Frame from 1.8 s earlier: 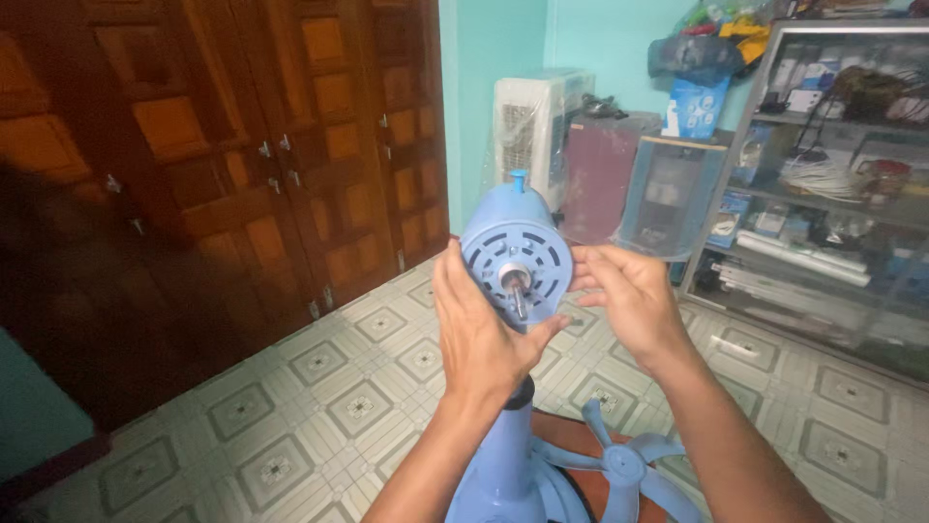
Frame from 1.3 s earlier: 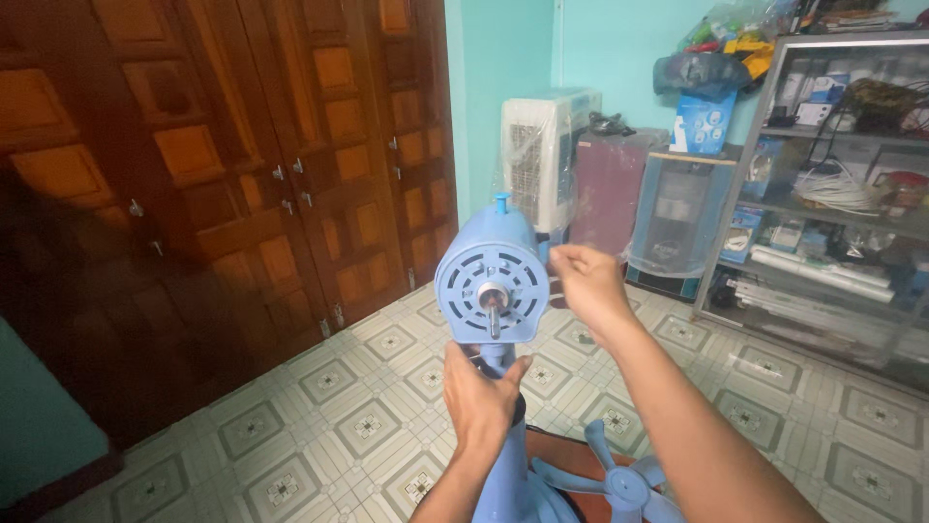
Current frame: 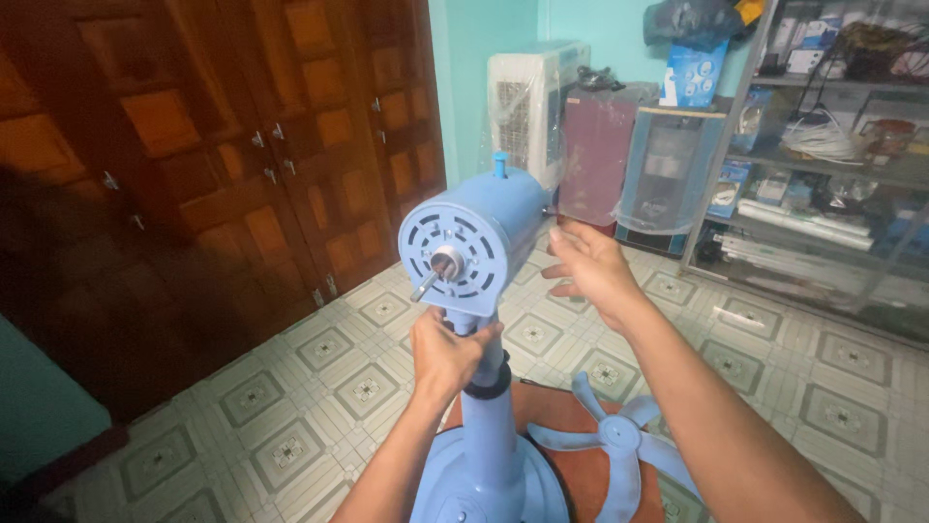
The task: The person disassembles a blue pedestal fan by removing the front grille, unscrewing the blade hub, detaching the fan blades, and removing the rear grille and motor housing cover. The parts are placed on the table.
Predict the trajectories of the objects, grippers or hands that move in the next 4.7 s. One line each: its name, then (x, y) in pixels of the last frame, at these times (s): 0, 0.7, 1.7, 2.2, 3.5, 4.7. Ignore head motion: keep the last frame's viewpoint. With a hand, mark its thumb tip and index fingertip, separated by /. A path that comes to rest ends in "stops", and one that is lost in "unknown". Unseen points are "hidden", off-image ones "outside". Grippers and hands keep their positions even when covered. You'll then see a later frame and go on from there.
blue pedestal fan body: (486, 378) (496, 401) (503, 416) (495, 408) (488, 407) (478, 404)
blue motor housing cover: (498, 215) (528, 251) (531, 255) (519, 264) (500, 260) hidden
small blue oscillation knob: (499, 164) (544, 186) (556, 186) (547, 203) (498, 209) hidden
left hand: (497, 326)/(472, 306) (496, 357)/(491, 328) (527, 377)/(502, 369) (512, 398)/(505, 382) (510, 383)/(502, 369) outside
right hand: (555, 234)/(559, 225) (564, 268)/(560, 230) (555, 298)/(574, 229) (543, 335)/(613, 220) (573, 383)/(636, 279) outside

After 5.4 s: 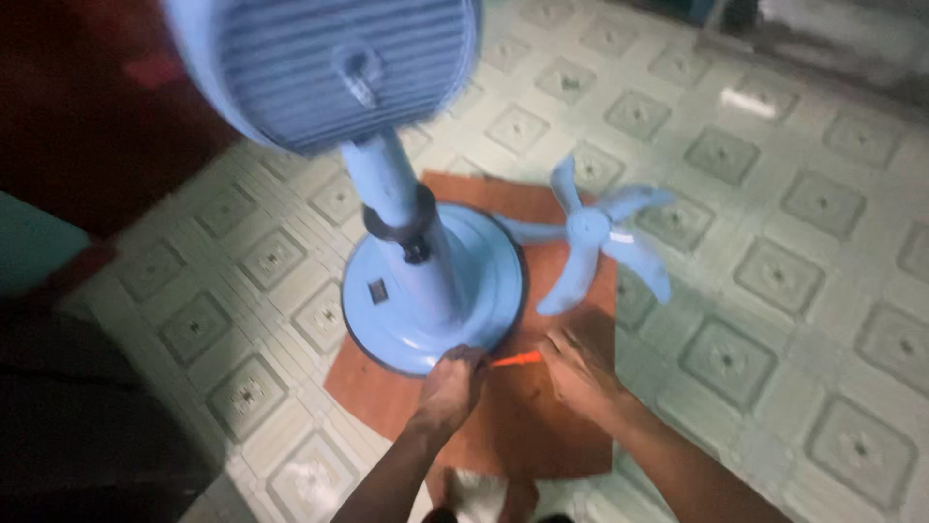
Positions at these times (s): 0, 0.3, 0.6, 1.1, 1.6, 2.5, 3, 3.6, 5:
blue pedestal fan body: (402, 225) (402, 225) (402, 225) (402, 225) (397, 204) (392, 200) (394, 210) (403, 217) (401, 221)
blue motor housing cover: (331, 65) (331, 65) (331, 65) (331, 65) outside outside outside (350, 16) (362, 37)
orange screwdriver: (524, 357) (502, 319) (460, 265) hidden hidden hidden hidden hidden hidden
left hand: (478, 374)/(480, 365) (454, 308)/(449, 311) (389, 264)/(372, 241) (287, 212)/outside (286, 185)/outside (337, 189)/outside (337, 209)/outside (343, 212)/outside (347, 215)/outside
right hand: (554, 363)/(544, 346) (528, 302)/(517, 280) (513, 287)/(497, 252) (420, 336)/(366, 264) (315, 330)/(328, 281) (364, 305)/(354, 224) (350, 306)/(355, 225) (340, 315)/(347, 174) (322, 367)/(390, 224)

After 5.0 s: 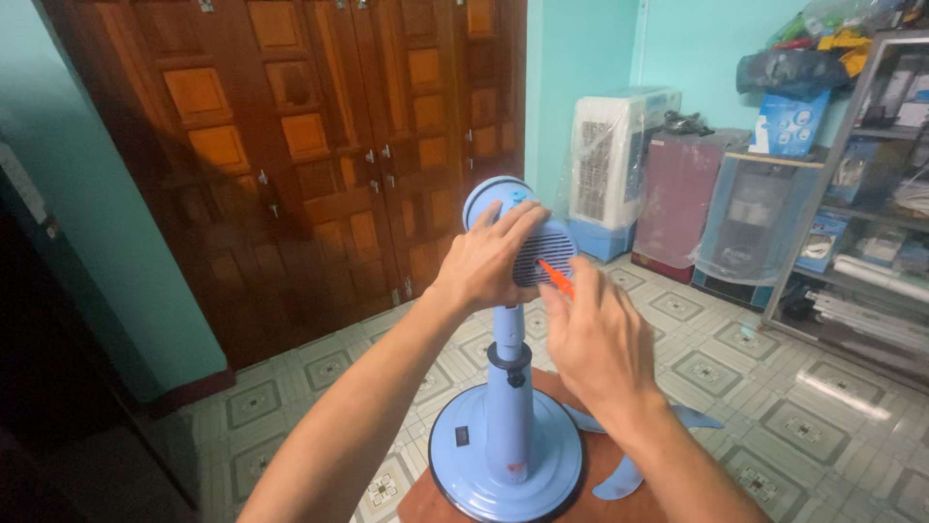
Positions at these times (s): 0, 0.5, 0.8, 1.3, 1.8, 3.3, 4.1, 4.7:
blue motor housing cover: (534, 244) (534, 243) (533, 242) (536, 247) (538, 247) (508, 236) (507, 244) (518, 247)
orange screwdriver: (560, 280) (560, 277) (550, 274) (557, 279) (562, 285) (557, 209) (552, 213) (541, 189)
left hand: (533, 290)/(543, 210) (530, 292)/(540, 210) (530, 294)/(540, 210) (531, 295)/(541, 208) (528, 301)/(541, 213) (542, 213)/(536, 211) (530, 232)/(517, 225) (526, 220)/(521, 222)
right hand: (549, 294)/(573, 263) (553, 292)/(578, 275) (553, 297)/(552, 286) (553, 300)/(572, 277) (561, 305)/(581, 270) (500, 252)/(540, 210) (500, 268)/(533, 207) (513, 227)/(505, 209)

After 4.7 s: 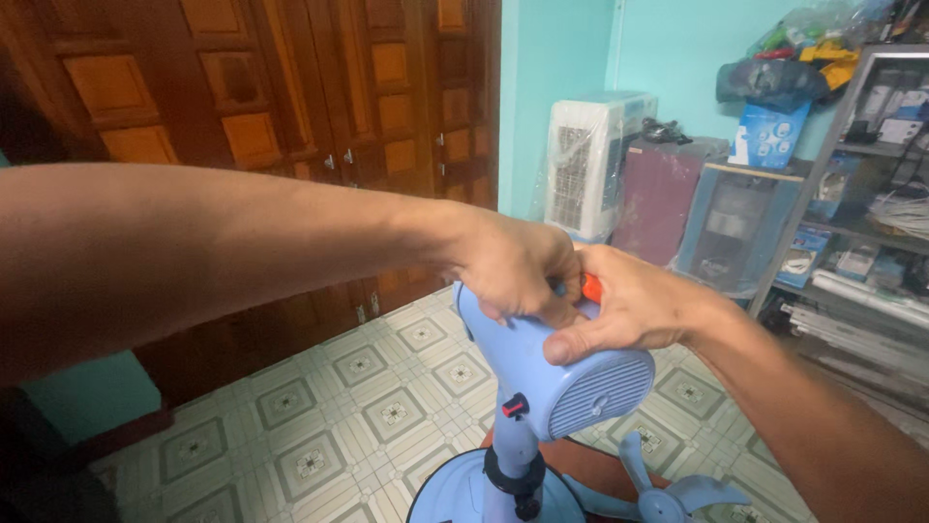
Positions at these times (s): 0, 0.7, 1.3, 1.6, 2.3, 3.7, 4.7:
blue motor housing cover: (552, 366) (556, 366) (560, 339) (564, 368) stops
orange screwdriver: (591, 288) (585, 297) (596, 290) (666, 248) outside outside (702, 490)
left hand: (569, 335)/(554, 328) (568, 350)/(557, 321) (632, 253)/(581, 233) (718, 196)/(623, 203) outside outside (584, 493)/(566, 459)
right hand: (555, 358)/(529, 306) (545, 366)/(529, 297) (553, 366)/(519, 262) (582, 319)/(564, 197) outside/(664, 515) outside (603, 484)/(713, 360)

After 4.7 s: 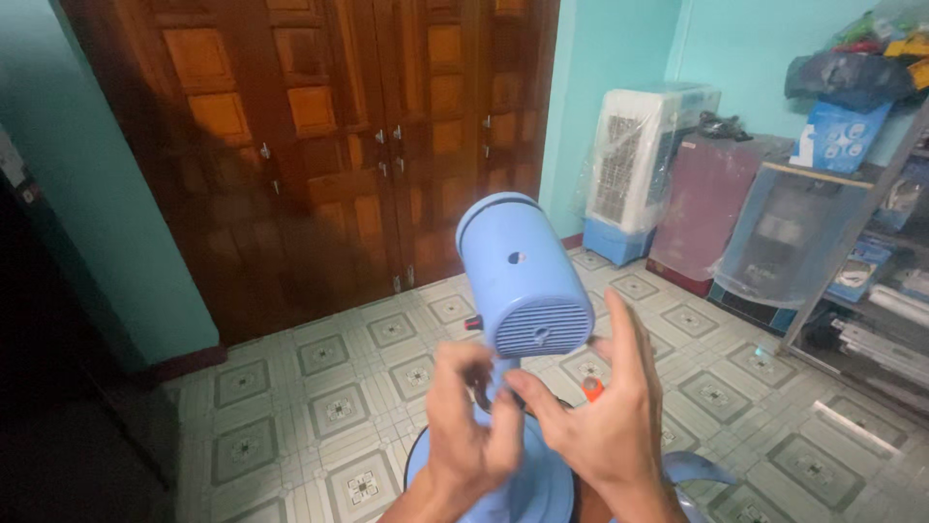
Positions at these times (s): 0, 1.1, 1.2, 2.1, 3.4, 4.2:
blue motor housing cover: (523, 279) (504, 297) (502, 299) (495, 299) (526, 287) (506, 288)
orange screwdriver: (592, 389) (512, 386) (503, 389) (491, 410) (566, 372) (531, 380)
left hand: (504, 384)/(491, 356) (448, 265)/(451, 248) (449, 270)/(450, 252) (469, 312)/(452, 253) (429, 264)/(463, 277) (447, 265)/(475, 276)
right hand: (519, 379)/(619, 294) (452, 357)/(544, 293) (448, 358)/(543, 298) (447, 383)/(550, 333) (508, 348)/(604, 284) (470, 353)/(579, 293)

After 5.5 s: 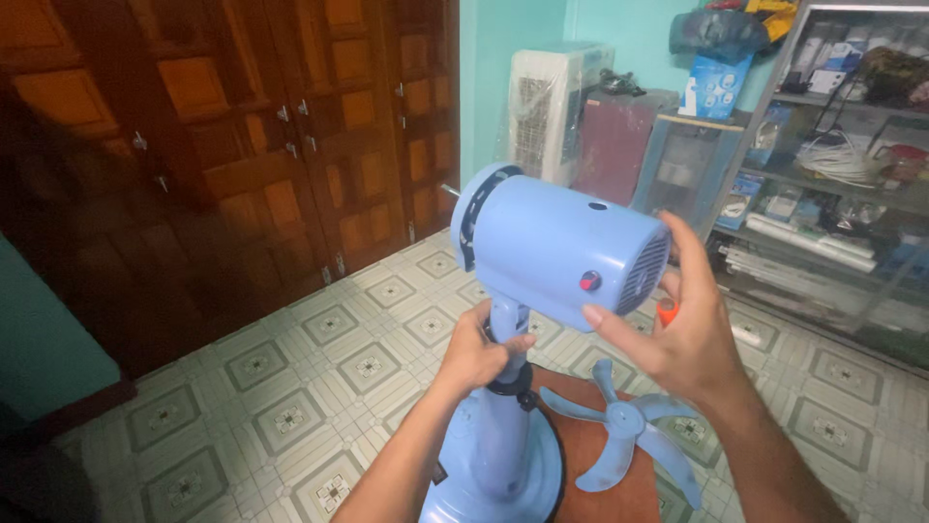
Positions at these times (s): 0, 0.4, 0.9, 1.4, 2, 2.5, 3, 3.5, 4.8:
blue pedestal fan body: (508, 381) (515, 380) (514, 381) (519, 383) (518, 383) (525, 379) (520, 376) (514, 376) (470, 351)
blue motor housing cover: (569, 250) (576, 244) (579, 239) (581, 238) (578, 233) (583, 230) (605, 232) (606, 235) (598, 210)
orange screwdriver: (666, 314) (685, 295) (689, 276) (693, 268) (681, 261) (670, 257) (690, 263) (679, 272) (645, 261)
left hand: (533, 338)/(521, 319) (545, 333)/(516, 318) (544, 335)/(510, 322) (547, 337)/(516, 332) (542, 333)/(521, 326) (556, 327)/(524, 320) (552, 328)/(521, 316) (550, 334)/(514, 314) (516, 263)/(459, 163)
right hand: (595, 313)/(660, 218) (623, 285)/(657, 198) (640, 276)/(639, 196) (642, 272)/(638, 183) (639, 264)/(619, 183) (636, 247)/(617, 185) (654, 257)/(651, 177) (655, 258)/(641, 188) (661, 183)/(638, 202)

